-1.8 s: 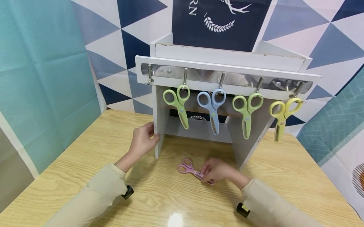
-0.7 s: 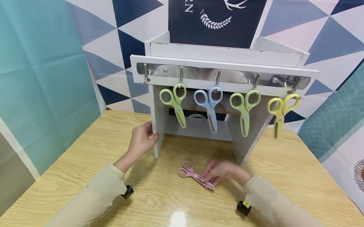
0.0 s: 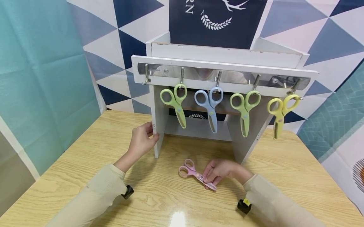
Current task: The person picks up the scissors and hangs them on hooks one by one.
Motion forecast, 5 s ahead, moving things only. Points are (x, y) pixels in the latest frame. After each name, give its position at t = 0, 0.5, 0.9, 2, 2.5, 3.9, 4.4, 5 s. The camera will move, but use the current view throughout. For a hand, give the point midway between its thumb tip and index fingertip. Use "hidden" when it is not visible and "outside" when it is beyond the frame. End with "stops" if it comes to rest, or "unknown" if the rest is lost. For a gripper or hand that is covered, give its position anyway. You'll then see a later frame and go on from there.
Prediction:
pink scissors: (196, 174) (195, 174) (192, 176) (183, 166) (177, 159) (169, 153) (167, 152) (163, 149)
right hand: (210, 183) (209, 183) (207, 183) (200, 175) (192, 168) (182, 163) (180, 161) (176, 156)

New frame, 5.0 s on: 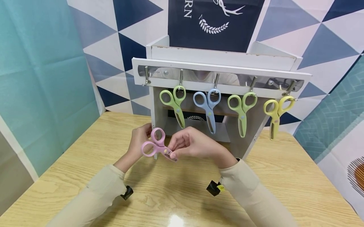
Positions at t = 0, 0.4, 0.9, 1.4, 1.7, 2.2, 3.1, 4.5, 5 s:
pink scissors: (162, 149) (158, 143) (154, 131) (150, 125) (148, 124) (145, 118) (141, 111) (142, 108) (143, 107)
right hand: (175, 156) (171, 151) (166, 141) (164, 135) (162, 134) (160, 129) (154, 122) (153, 119) (154, 118)

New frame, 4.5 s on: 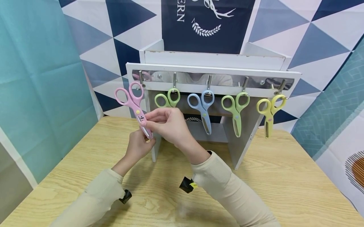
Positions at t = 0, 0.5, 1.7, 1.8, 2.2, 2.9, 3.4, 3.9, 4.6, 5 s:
right hand: (149, 122) (149, 121) (149, 122) (148, 122) (149, 122) (149, 121) (148, 122) (150, 125) (155, 132) (159, 137)

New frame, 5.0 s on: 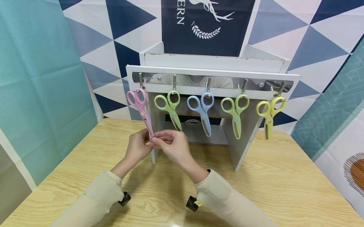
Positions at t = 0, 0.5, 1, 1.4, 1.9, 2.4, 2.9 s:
right hand: (158, 138) (161, 144) (166, 153) (171, 157) (181, 156) (193, 156) (208, 153)

